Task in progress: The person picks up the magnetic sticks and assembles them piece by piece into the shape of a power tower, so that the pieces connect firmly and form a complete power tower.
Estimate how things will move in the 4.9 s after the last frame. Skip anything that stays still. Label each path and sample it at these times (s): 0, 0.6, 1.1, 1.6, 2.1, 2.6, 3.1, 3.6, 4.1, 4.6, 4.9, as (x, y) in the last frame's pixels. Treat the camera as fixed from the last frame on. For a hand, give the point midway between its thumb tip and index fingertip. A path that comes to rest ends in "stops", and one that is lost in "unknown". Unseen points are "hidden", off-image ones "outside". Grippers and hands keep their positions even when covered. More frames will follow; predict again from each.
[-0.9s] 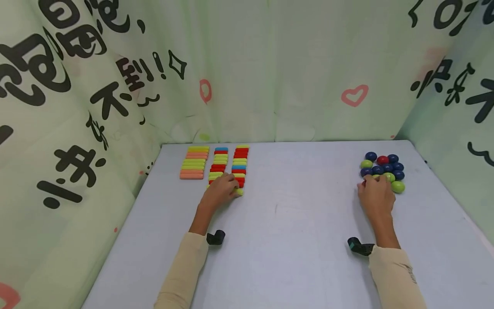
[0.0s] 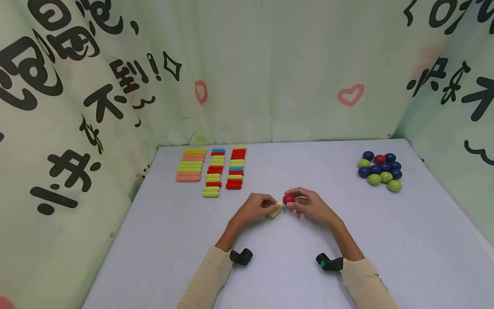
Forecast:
short lime magnetic stick: (276, 209) (282, 205) (291, 205) (295, 209) (294, 210) (291, 214) (290, 222) (282, 204) (277, 195) (279, 198) (280, 198)
red magnetic ball: (289, 199) (291, 195) (294, 192) (290, 194) (284, 196) (281, 202) (283, 207) (266, 200) (262, 195) (265, 200) (267, 203)
short lime magnetic stick: (211, 194) (211, 194) (214, 195) (249, 205) (274, 210) (273, 216) (275, 212) (269, 216) (270, 210) (276, 214) (279, 216)
green magnetic ball: (374, 179) (374, 179) (374, 179) (374, 179) (374, 179) (374, 179) (372, 176) (364, 184) (296, 193) (292, 193) (292, 193)
left hand: (284, 205) (261, 193) (226, 196) (260, 200) (284, 201) (285, 201) (293, 207) (278, 199) (274, 194) (277, 200) (282, 200)
right hand: (292, 199) (295, 193) (299, 189) (295, 191) (291, 194) (293, 194) (369, 169) (363, 181) (299, 191) (294, 191) (314, 180)

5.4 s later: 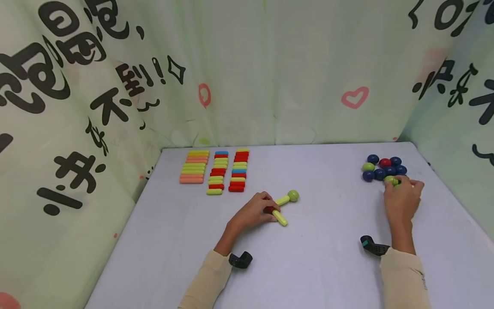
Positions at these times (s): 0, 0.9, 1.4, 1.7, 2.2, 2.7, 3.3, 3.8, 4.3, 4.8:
short lime magnetic stick: (283, 201) (278, 199) (277, 196) (276, 194) (276, 203) (278, 214) (282, 216) (285, 226) (285, 226) (282, 220)
red magnetic ball: (269, 209) (266, 209) (268, 207) (268, 207) (277, 216) (291, 224) (295, 226) (300, 232) (300, 230) (300, 224)
short lime magnetic stick: (280, 218) (279, 216) (281, 212) (281, 210) (290, 211) (295, 210) (295, 212) (296, 218) (295, 216) (290, 208)
green magnetic ball: (293, 196) (287, 193) (283, 189) (282, 189) (275, 192) (268, 205) (271, 207) (272, 220) (271, 223) (269, 218)
green magnetic ball: (380, 190) (346, 191) (298, 212) (295, 213) (304, 206) (297, 199) (296, 200) (292, 204) (290, 201) (284, 197)
short red magnetic stick: (236, 190) (236, 190) (236, 190) (236, 190) (239, 190) (251, 194) (268, 193) (279, 206) (282, 209) (277, 207)
left hand: (284, 214) (282, 213) (283, 210) (283, 207) (248, 191) (258, 195) (274, 191) (285, 204) (287, 210) (276, 200)
right hand: (396, 179) (345, 189) (301, 211) (296, 213) (305, 206) (301, 196) (302, 197) (298, 202) (296, 200) (295, 207)

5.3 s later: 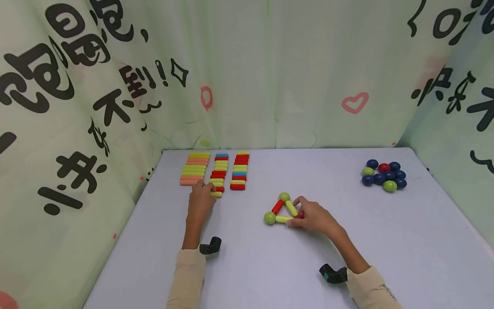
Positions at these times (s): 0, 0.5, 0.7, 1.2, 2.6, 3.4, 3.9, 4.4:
short lime magnetic stick: (283, 220) (282, 219) (278, 224) (275, 228) (284, 215) (285, 214) (284, 214) (279, 202)
red magnetic ball: (299, 218) (297, 217) (293, 220) (291, 222) (300, 214) (299, 213) (300, 214) (286, 213)
short lime magnetic stick: (291, 208) (289, 207) (284, 211) (280, 215) (291, 203) (290, 202) (290, 200) (294, 203)
green magnetic ball: (269, 218) (267, 218) (264, 225) (261, 231) (270, 214) (270, 215) (270, 214) (273, 191)
green magnetic ball: (284, 197) (281, 197) (275, 201) (271, 205) (283, 194) (282, 193) (284, 193) (301, 194)
short red magnetic stick: (278, 207) (275, 207) (270, 212) (266, 216) (277, 203) (278, 202) (278, 201) (287, 192)
short lime magnetic stick: (216, 195) (239, 195) (258, 190) (270, 194) (285, 184) (284, 183) (286, 183) (304, 185)
short red magnetic stick: (219, 189) (219, 189) (219, 189) (219, 189) (250, 192) (270, 204) (270, 202) (275, 181)
short red magnetic stick: (238, 187) (238, 187) (238, 187) (238, 187) (238, 187) (238, 187) (239, 188) (257, 192)
left hand: (224, 194) (246, 196) (265, 192) (278, 194) (258, 191) (275, 199) (245, 189) (267, 192)
right hand: (296, 213) (294, 213) (289, 216) (286, 220) (300, 213) (298, 209) (296, 213) (292, 211)

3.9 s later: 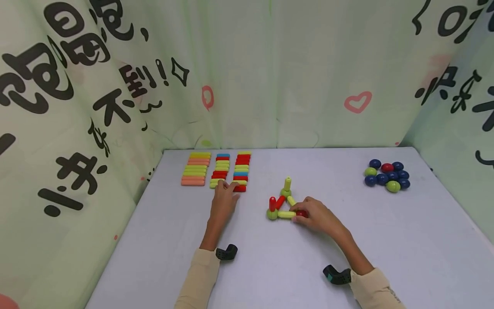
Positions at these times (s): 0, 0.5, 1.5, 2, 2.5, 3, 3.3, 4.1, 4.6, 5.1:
short lime magnetic stick: (286, 215) (281, 202) (282, 203) (282, 204) (282, 204) (283, 205) (283, 205) (296, 214) (295, 215) (287, 210)
red magnetic ball: (302, 215) (288, 213) (292, 218) (291, 217) (291, 217) (293, 218) (293, 217) (310, 221) (310, 218) (301, 212)
short lime magnetic stick: (292, 201) (296, 203) (298, 205) (298, 204) (298, 204) (299, 205) (298, 204) (305, 206) (302, 205) (293, 199)
green magnetic ball: (272, 215) (275, 192) (274, 195) (275, 194) (275, 195) (276, 197) (275, 196) (280, 209) (279, 211) (271, 208)
green magnetic ball: (286, 193) (303, 195) (303, 196) (302, 195) (303, 195) (303, 195) (302, 195) (302, 195) (296, 194) (287, 189)
short red magnetic stick: (280, 202) (289, 193) (289, 195) (289, 194) (289, 195) (289, 195) (289, 196) (292, 202) (289, 202) (280, 198)
short lime magnetic stick: (288, 184) (306, 186) (306, 187) (306, 186) (306, 186) (307, 186) (305, 186) (303, 186) (296, 186) (287, 181)
short red magnetic stick: (272, 203) (278, 182) (277, 185) (277, 185) (277, 185) (277, 187) (277, 186) (282, 200) (281, 203) (272, 199)
short red magnetic stick: (240, 189) (259, 193) (292, 207) (292, 207) (292, 207) (294, 209) (294, 208) (312, 213) (313, 210) (303, 203)
dark blue magnetic ball: (370, 180) (370, 180) (370, 180) (366, 180) (340, 183) (313, 174) (308, 175) (304, 176) (297, 175) (286, 171)
left hand: (246, 190) (269, 193) (298, 209) (291, 205) (288, 198) (290, 200) (290, 200) (290, 208) (290, 210) (282, 205)
right hand: (298, 214) (294, 212) (336, 188) (367, 178) (341, 180) (319, 172) (313, 173) (373, 170) (391, 182) (388, 184)

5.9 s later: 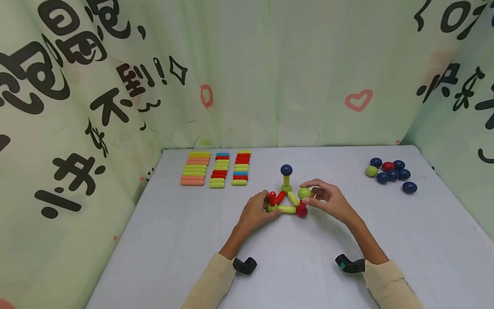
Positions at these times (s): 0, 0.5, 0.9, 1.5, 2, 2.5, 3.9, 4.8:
short lime magnetic stick: (286, 209) (287, 209) (287, 209) (302, 217) (302, 217) (293, 202) hidden hidden
red magnetic ball: (302, 211) (302, 211) (302, 211) (311, 208) (312, 207) (295, 191) (295, 190) (290, 184)
short lime magnetic stick: (293, 198) (293, 199) (293, 199) (297, 204) (297, 203) (282, 192) (279, 192) (279, 189)
green magnetic ball: (272, 208) (272, 209) (272, 209) (291, 228) (292, 227) (286, 214) (288, 214) (291, 210)
green magnetic ball: (286, 188) (287, 188) (287, 188) (283, 200) (283, 200) (269, 193) stops
short red magnetic stick: (280, 197) (280, 197) (280, 197) (286, 210) (286, 210) (277, 203) stops
short lime magnetic stick: (286, 180) (287, 180) (287, 180) (282, 193) (282, 193) (267, 188) stops
short red magnetic stick: (272, 198) (272, 199) (272, 199) (291, 218) (292, 218) (286, 205) (288, 206) (291, 202)
short red magnetic stick: (303, 203) (303, 203) (303, 203) (313, 202) (313, 201) (296, 183) (296, 183) (292, 178)
dark blue magnetic ball: (286, 170) (287, 170) (287, 170) (281, 183) (281, 183) (266, 179) stops
green magnetic ball: (304, 194) (305, 194) (305, 194) (315, 192) (315, 191) (297, 175) (297, 174) (293, 170)
dark blue magnetic ball: (409, 187) (409, 187) (409, 187) (409, 186) (384, 178) (325, 176) (289, 196) (292, 192)
long pink magnetic stick: (192, 183) (192, 183) (192, 183) (192, 183) (192, 183) (192, 183) (198, 182) (213, 174)
left hand: (282, 205) (270, 202) (275, 205) (287, 204) (293, 204) (283, 196) (209, 183) (223, 175)
right hand: (309, 192) (305, 205) (333, 192) (411, 184) (382, 175) (327, 177) (311, 183) (298, 182)

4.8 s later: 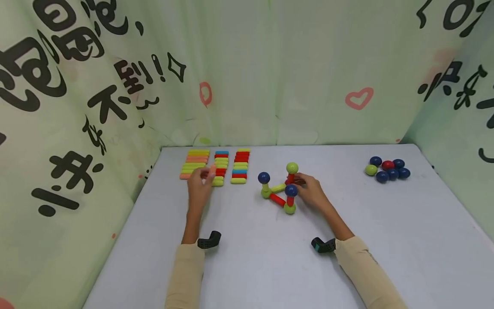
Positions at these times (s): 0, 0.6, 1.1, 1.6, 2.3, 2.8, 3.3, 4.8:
short lime magnetic stick: hidden hidden hidden hidden (287, 193) (281, 199) stops
red magnetic ball: (289, 183) (287, 182) (287, 182) (287, 183) (286, 181) (265, 195) (265, 205) (264, 206)
short lime magnetic stick: (278, 188) (277, 188) (277, 188) (278, 189) (278, 187) (276, 201) (274, 215) (274, 215)
green magnetic ball: (266, 193) (265, 194) (265, 194) (264, 194) (265, 195) (271, 220) (288, 227) (287, 226)
short red magnetic stick: (277, 200) (277, 200) (277, 200) (277, 200) (278, 199) (286, 209) stops
short lime magnetic stick: (265, 186) (264, 188) (264, 189) (264, 190) (265, 190) (277, 205) (291, 221) (292, 222)
short red magnetic stick: (291, 177) (289, 176) (289, 174) (288, 175) (287, 174) hidden hidden (264, 201)
dark blue magnetic ball: (264, 178) (262, 180) (262, 181) (263, 182) (264, 182) (277, 209) (298, 212) (299, 213)
green magnetic ball: (292, 168) (290, 167) (290, 165) (289, 165) (287, 163) (266, 177) (264, 191) (264, 193)
dark blue magnetic ball: (291, 191) (291, 190) (291, 190) (291, 190) (292, 188) (296, 189) (296, 185) (293, 180)
long pink magnetic stick: (211, 173) (271, 175) (276, 178) (276, 180) (276, 179) (268, 198) (276, 209) (277, 210)
long pink magnetic stick: (185, 176) (185, 176) (185, 176) (185, 176) (195, 179) (212, 167) (267, 175) (281, 191)
left hand: (221, 173) (276, 171) (283, 175) (253, 166) (203, 178) (222, 168) (274, 177) (206, 173)
right hand: (298, 180) (292, 177) (292, 176) (300, 183) (293, 196) (294, 201) (295, 198) (294, 206)

